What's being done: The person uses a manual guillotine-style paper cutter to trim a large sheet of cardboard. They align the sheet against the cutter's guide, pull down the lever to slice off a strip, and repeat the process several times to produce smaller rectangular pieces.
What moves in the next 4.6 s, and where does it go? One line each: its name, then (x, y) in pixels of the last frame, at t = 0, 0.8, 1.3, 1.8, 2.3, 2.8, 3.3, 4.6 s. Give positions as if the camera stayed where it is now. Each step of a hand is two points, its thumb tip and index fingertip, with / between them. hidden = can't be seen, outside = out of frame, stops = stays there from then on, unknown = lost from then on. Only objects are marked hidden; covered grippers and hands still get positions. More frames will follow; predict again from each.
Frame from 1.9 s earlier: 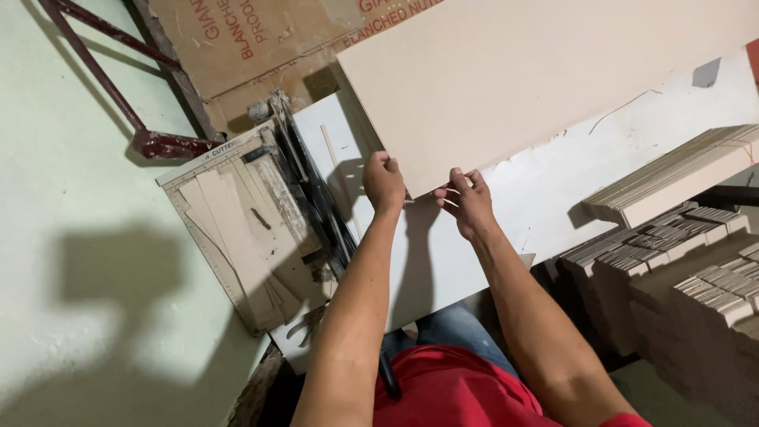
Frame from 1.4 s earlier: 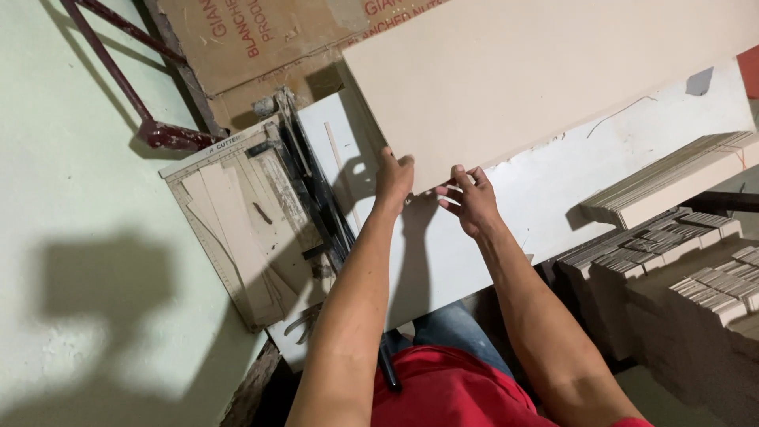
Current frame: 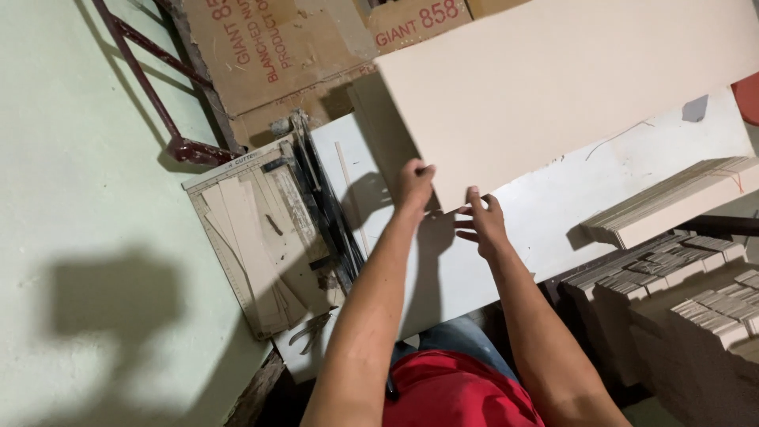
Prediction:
large beige cardboard sheet: (563, 83) (521, 159) (475, 187) (465, 168) (466, 167) (466, 167) (461, 161) (477, 168)
black-handled cutter lever: (344, 249) (344, 249) (344, 249) (344, 249) (353, 274) (357, 284) (369, 280) (369, 280)
narrow cardboard strip: hidden hidden hidden hidden hidden (335, 210) (276, 239) (243, 237)
left hand: (433, 167)/(428, 166) (303, 301)/(304, 295) (332, 332)/(331, 319) (353, 253)/(327, 216) (349, 255)/(327, 206) (350, 250)/(343, 214) (330, 286)/(327, 289) (351, 262)/(330, 215)
right hand: (472, 184)/(483, 197) (478, 251)/(488, 261) (434, 252)/(440, 253) (428, 245)/(427, 247) (346, 355)/(377, 287) (363, 345)/(385, 293) (352, 266)/(355, 241) (401, 253)/(410, 266)

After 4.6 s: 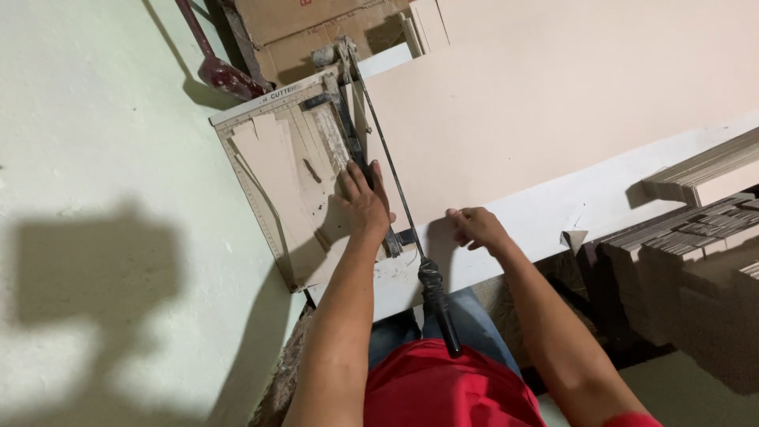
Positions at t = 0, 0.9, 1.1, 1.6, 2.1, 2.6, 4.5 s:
large beige cardboard sheet: (551, 113) (553, 107) (547, 112) (569, 107) (569, 107) (589, 102) (581, 110)
black-handled cutter lever: (415, 237) (415, 237) (415, 237) (410, 221) (408, 223) (409, 230) (409, 230)
narrow cardboard strip: hidden hidden hidden (377, 159) (377, 159) (315, 189) hidden
left hand: (393, 217)/(372, 164) (395, 220)/(373, 166) (391, 219)/(369, 168) (394, 219)/(373, 166) (393, 218)/(373, 165) (369, 251)/(365, 257) (368, 264)/(365, 257)
right hand: (449, 208)/(454, 224) (484, 204)/(485, 195) (479, 203)/(480, 203) (425, 286)/(429, 246) (427, 287)/(430, 247) (502, 188)/(509, 203) (491, 190)/(505, 200)

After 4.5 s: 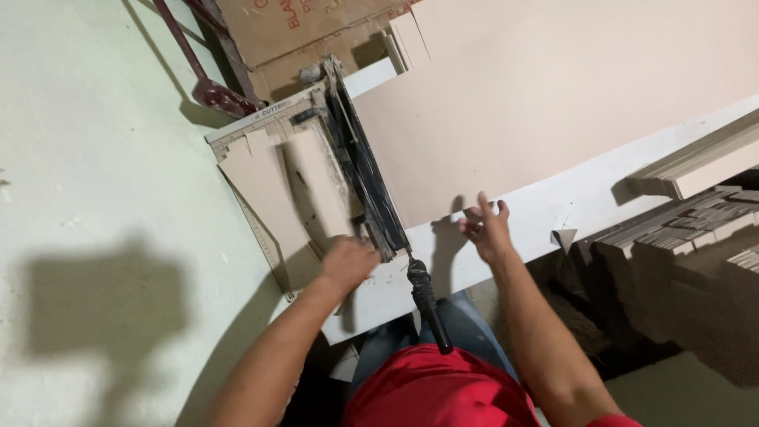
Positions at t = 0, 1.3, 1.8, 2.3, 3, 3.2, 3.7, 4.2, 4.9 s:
large beige cardboard sheet: (557, 113) (556, 107) (556, 107) (560, 113) (533, 115) stops
narrow cardboard strip: hidden (370, 164) (367, 166) (286, 201) hidden hidden hidden hidden hidden
narrow cardboard strip: hidden hidden hidden hidden hidden hidden (369, 169) (313, 195) hidden
left hand: (365, 272)/(361, 265) (386, 225)/(365, 174) (387, 218)/(379, 190) (321, 247)/(324, 249) (387, 228)/(364, 176) (387, 228)/(364, 176) (388, 225)/(366, 175) (348, 252)/(351, 259) (386, 226)/(364, 177)
right hand: (479, 193)/(495, 203) (420, 286)/(426, 251) (407, 297)/(425, 250) (495, 198)/(496, 204) (448, 229)/(447, 228) (407, 304)/(423, 255) (421, 288)/(428, 251) (483, 195)/(492, 207) (446, 219)/(447, 230)

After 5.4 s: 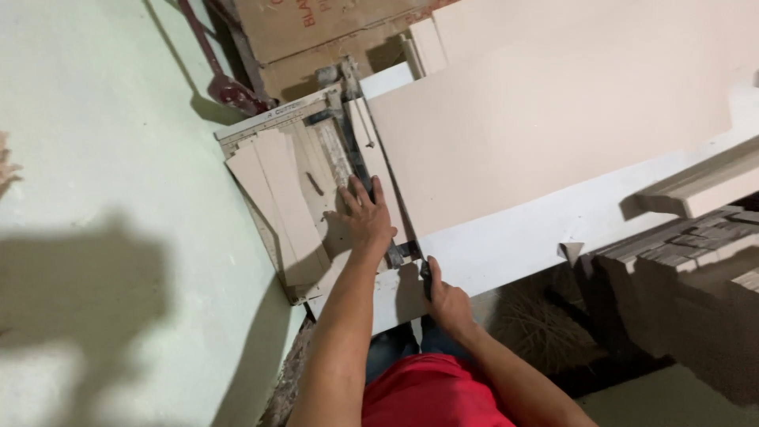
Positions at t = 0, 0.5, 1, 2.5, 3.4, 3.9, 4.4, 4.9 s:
large beige cardboard sheet: (551, 119) (551, 119) (563, 144) (547, 126) (534, 133) stops
narrow cardboard strip: (379, 170) (379, 164) (286, 198) hidden hidden hidden hidden hidden
narrow cardboard strip: hidden hidden hidden hidden hidden (381, 177) (333, 196) (280, 181)
left hand: (394, 232)/(375, 180) (400, 223)/(397, 195) (319, 250)/(327, 246) (373, 249)/(375, 254) (394, 223)/(373, 178) (394, 222)/(373, 173) (381, 259)/(380, 262) (323, 218)/(268, 195)
right hand: (429, 295)/(435, 257) (428, 304)/(441, 262) (498, 218)/(505, 231) (493, 202)/(514, 213) (460, 230)/(460, 238) (428, 293)/(430, 256) (408, 221)/(414, 202) (420, 225)/(417, 213)

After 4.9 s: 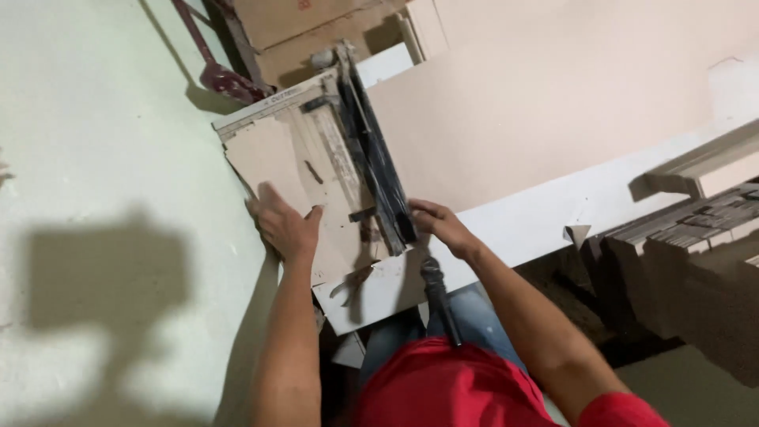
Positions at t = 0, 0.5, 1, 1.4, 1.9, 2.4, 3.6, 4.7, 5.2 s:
large beige cardboard sheet: (540, 119) (533, 146) (515, 132) (522, 130) (522, 130) (514, 142) (519, 138) (502, 142) (496, 134)
narrow cardboard strip: hidden hidden hidden (376, 167) (374, 174) (286, 185) hidden hidden hidden
left hand: (323, 213)/(267, 192) (326, 211)/(292, 184) (396, 226)/(376, 173) (394, 226)/(374, 175) (393, 235)/(399, 224) (327, 233)/(331, 225) (396, 222)/(372, 171) (387, 223)/(373, 187) (395, 222)/(370, 179)
right hand: (421, 218)/(418, 205) (486, 222)/(491, 235) (455, 210)/(455, 228) (428, 291)/(429, 252) (458, 227)/(470, 233) (479, 215)/(481, 230) (436, 281)/(432, 246) (477, 216)/(474, 220) (422, 309)/(437, 251)

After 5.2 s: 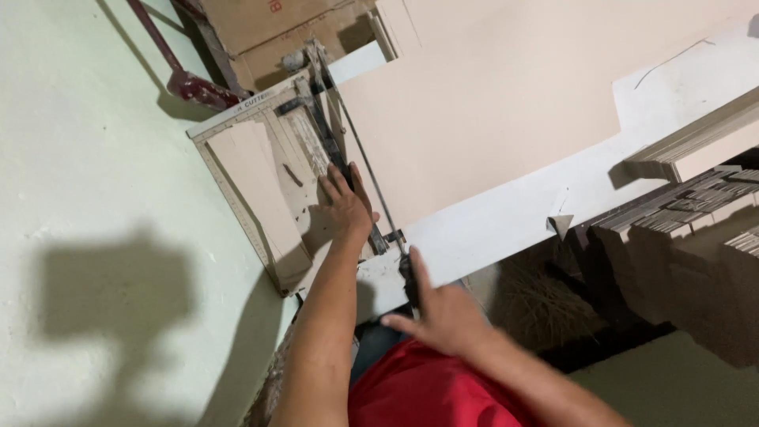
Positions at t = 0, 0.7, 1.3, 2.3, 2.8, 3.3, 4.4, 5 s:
large beige cardboard sheet: (474, 125) (484, 122) (669, 165) (555, 89) (482, 139) (463, 119) (477, 120) (479, 129)
narrow cardboard strip: hidden (346, 175) (270, 186) hidden hidden hidden hidden hidden
narrow cardboard strip: hidden hidden hidden hidden hidden hidden (363, 161) (270, 188)
left hand: (378, 217)/(350, 175) (374, 239)/(376, 240) (317, 215)/(312, 199) (369, 269)/(354, 260) (359, 248)/(354, 233) (382, 214)/(354, 164) (378, 214)/(361, 169) (316, 249)/(313, 241)
right hand: (404, 303)/(417, 245) (467, 202)/(481, 199) (589, 184)/(598, 188) (545, 163)/(548, 162) (466, 214)/(470, 212) (445, 196)/(445, 199) (413, 292)/(420, 247) (474, 197)/(478, 206)

